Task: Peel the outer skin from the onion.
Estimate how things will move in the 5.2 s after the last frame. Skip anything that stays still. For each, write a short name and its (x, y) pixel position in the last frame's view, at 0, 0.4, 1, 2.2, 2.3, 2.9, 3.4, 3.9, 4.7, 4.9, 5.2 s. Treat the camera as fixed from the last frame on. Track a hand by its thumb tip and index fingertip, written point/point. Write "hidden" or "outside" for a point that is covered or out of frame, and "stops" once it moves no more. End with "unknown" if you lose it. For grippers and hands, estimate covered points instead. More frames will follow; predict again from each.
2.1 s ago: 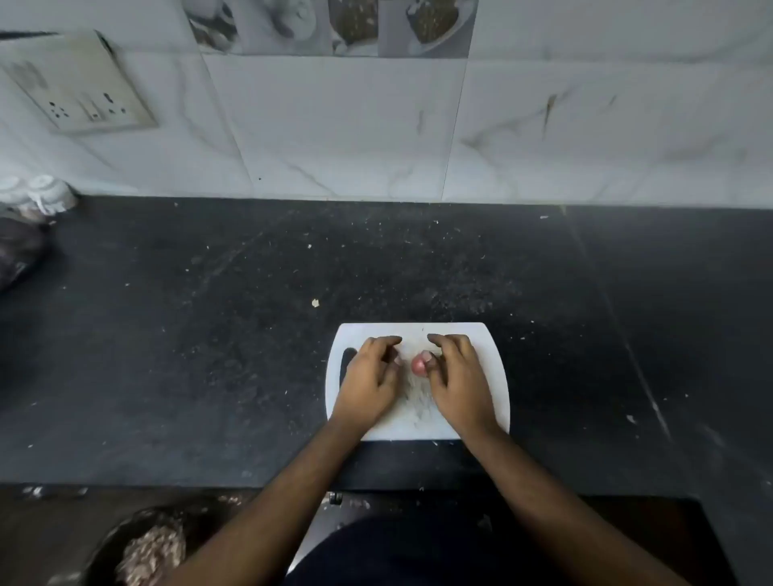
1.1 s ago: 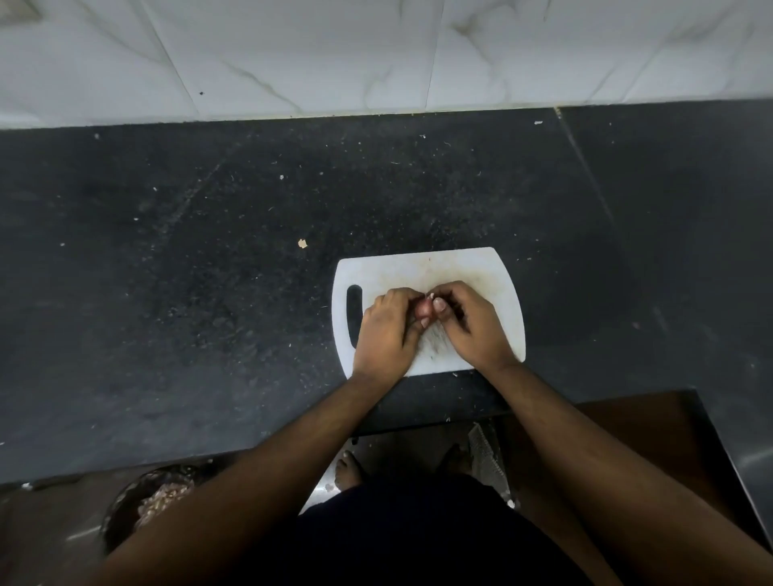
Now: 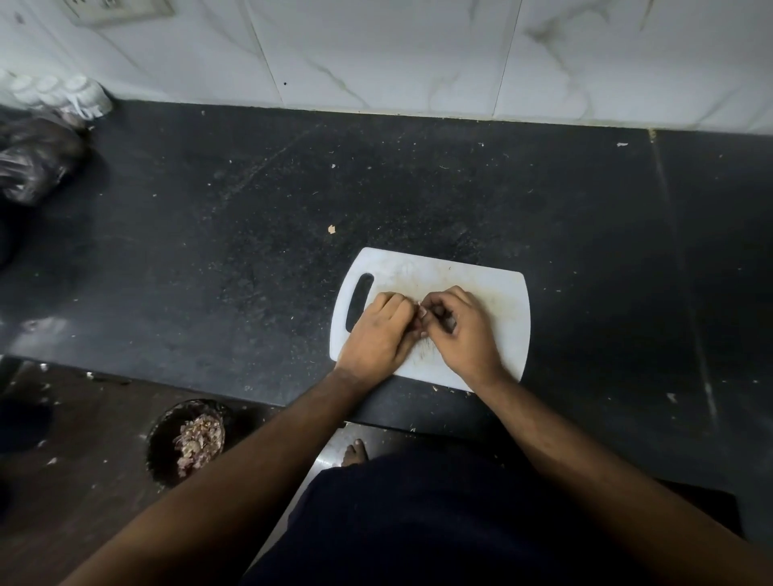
left hand: (422, 326)/(413, 316) (427, 327)/(416, 301) (418, 318)/(413, 289) (425, 320)/(419, 308) (425, 319)/(419, 307) (437, 327)/(428, 292) (413, 310)/(419, 292) (420, 315)/(417, 298) (424, 317)/(427, 304) (425, 312)/(428, 303) (425, 318)/(428, 309)
right hand: (423, 312)/(423, 309) (428, 308)/(427, 310) (441, 296)/(431, 285) (433, 310)/(435, 308) (434, 306)/(435, 305) (436, 306)/(435, 304) (451, 292)/(446, 290) (426, 304)/(431, 300) (430, 308)/(442, 309) (429, 305)/(441, 307) (438, 304)/(441, 302)

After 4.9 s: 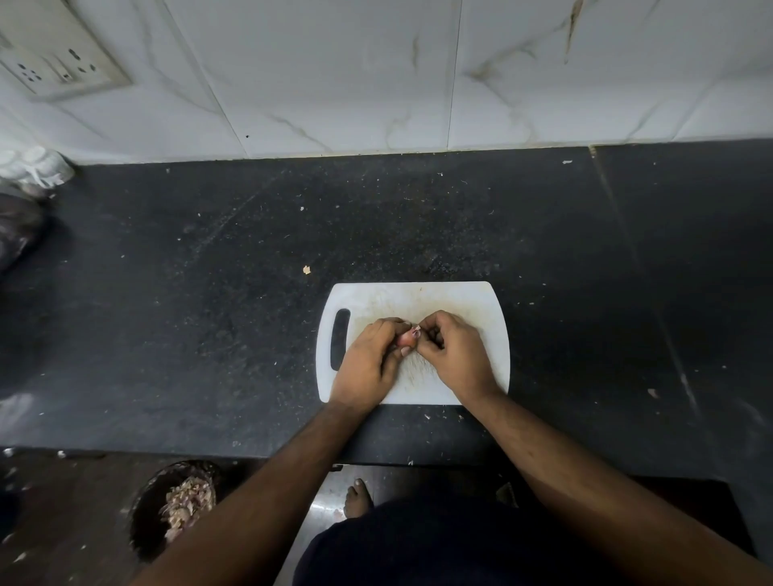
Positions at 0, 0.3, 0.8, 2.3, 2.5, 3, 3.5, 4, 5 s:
small red onion: (408, 338) (408, 342) (400, 341) (406, 335) (406, 334) (406, 337) (397, 375) stops
left hand: (408, 341)/(409, 331) (408, 347)/(409, 337) (407, 350)/(398, 334) (399, 342)/(403, 316) (400, 340)/(404, 316) (402, 339)/(408, 321) (393, 388)/(400, 359) (397, 390)/(404, 371) (401, 392)/(401, 370)
right hand: (410, 333)/(422, 334) (419, 330)/(422, 328) (414, 327)/(409, 318) (414, 331)/(413, 325) (411, 327)/(413, 324) (416, 331)/(417, 329) (419, 377)/(415, 368) (422, 379)/(417, 371) (420, 373)/(422, 364)

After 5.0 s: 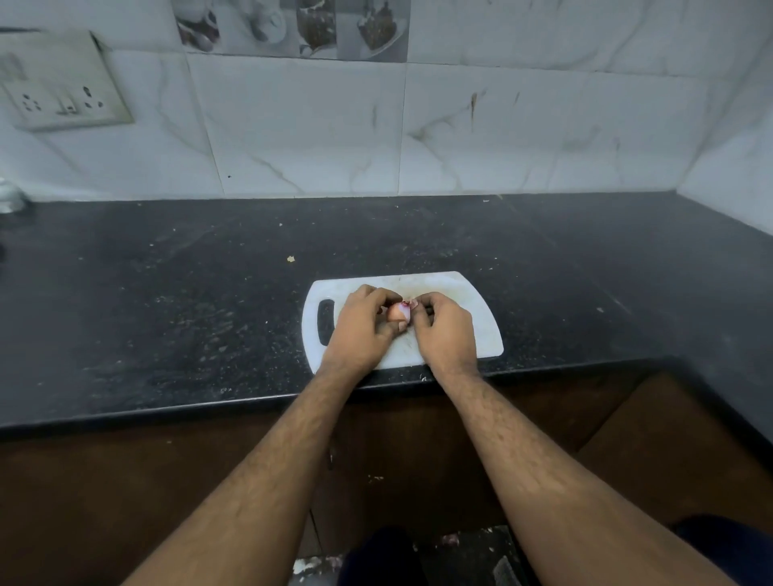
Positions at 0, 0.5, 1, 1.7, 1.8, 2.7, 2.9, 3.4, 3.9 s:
right hand: (418, 300)/(416, 301) (415, 302)/(416, 292) (416, 299)/(412, 300) (416, 302)/(412, 298) (417, 302)/(413, 298) (420, 304)/(421, 305) (427, 301)/(425, 307) (438, 296)/(432, 305) (431, 307)/(433, 285)

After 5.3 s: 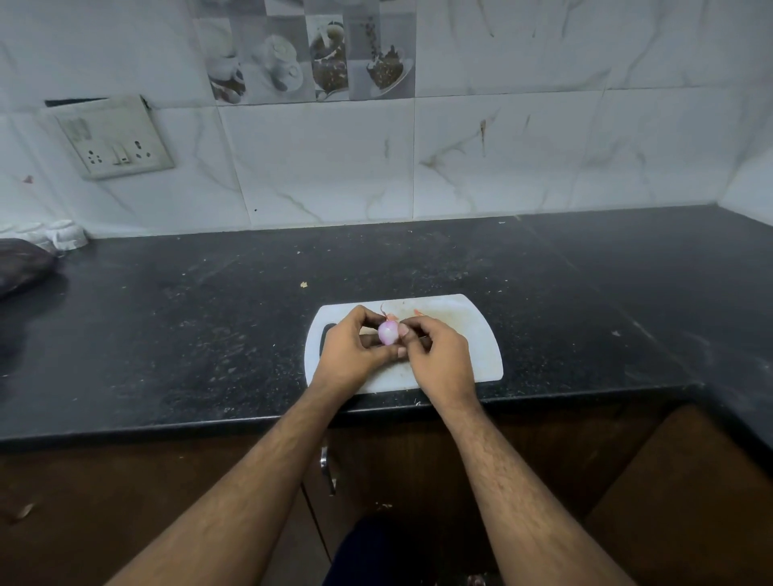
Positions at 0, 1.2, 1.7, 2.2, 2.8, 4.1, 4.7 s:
small red onion: (389, 331) (393, 336) (388, 335) (392, 335) (399, 344) (388, 329) (386, 333)
left hand: (407, 352)/(385, 328) (390, 334)/(392, 324) (395, 341)/(385, 327) (397, 336)/(395, 324) (393, 348)/(407, 328) (388, 327)/(395, 317) (389, 329)/(388, 322)
right hand: (402, 324)/(399, 325) (396, 329)/(403, 331) (396, 332)/(401, 336) (398, 327)/(404, 332) (420, 324)/(422, 323) (400, 321)/(397, 319) (393, 330)/(398, 323)

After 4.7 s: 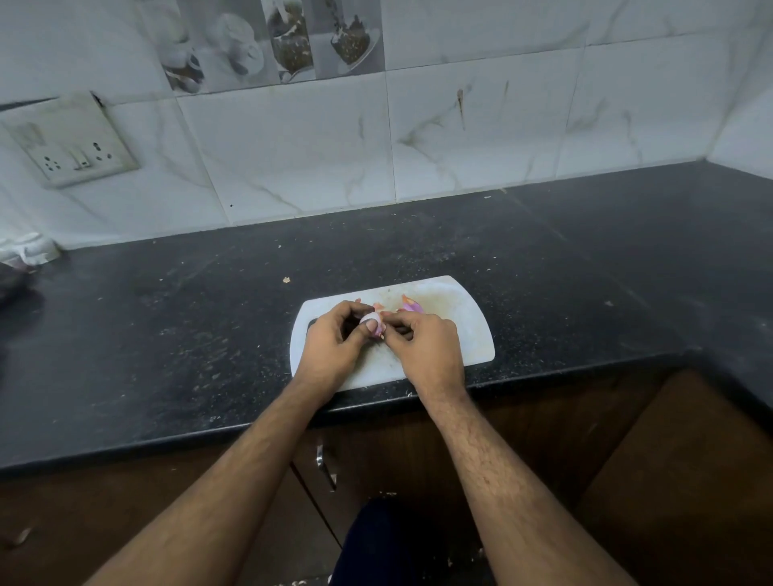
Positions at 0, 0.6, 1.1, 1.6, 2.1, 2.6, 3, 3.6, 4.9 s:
right hand: (379, 321)/(384, 313) (380, 326)/(389, 335) (393, 322)/(394, 327) (405, 313)/(410, 312) (381, 310)/(390, 310) (403, 317)/(396, 304) (384, 322)/(381, 314) (377, 324)/(383, 322) (394, 315)/(403, 311)

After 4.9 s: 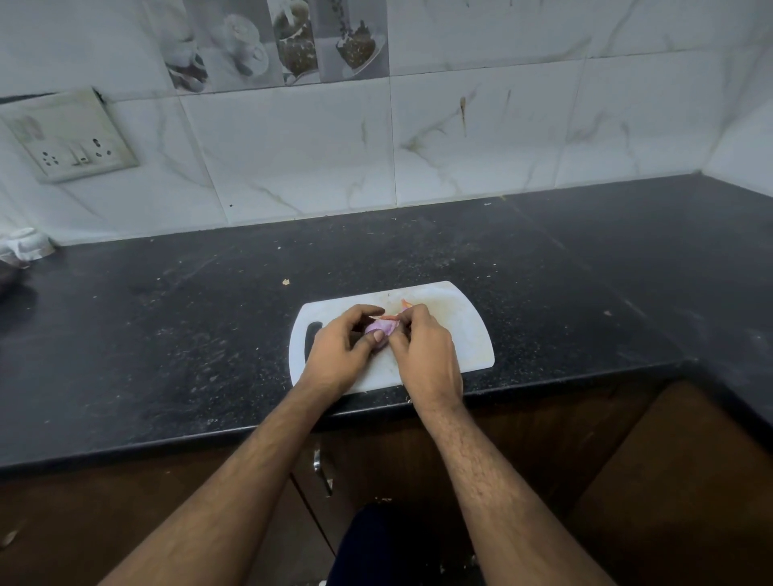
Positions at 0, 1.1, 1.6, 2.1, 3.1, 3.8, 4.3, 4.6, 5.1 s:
left hand: (380, 331)/(383, 312) (371, 328)/(373, 308) (371, 325)/(376, 318) (375, 319)/(374, 319) (376, 331)/(386, 317) (376, 335)/(387, 323) (385, 344)/(389, 323) (387, 347)/(388, 323) (378, 343)/(383, 318)
right hand: (395, 320)/(403, 316) (414, 317)/(409, 293) (386, 325)/(384, 317) (389, 324)/(390, 316) (391, 311)/(393, 304) (407, 321)/(407, 312) (388, 316)/(396, 320) (395, 319)/(391, 315) (389, 323)/(391, 321)

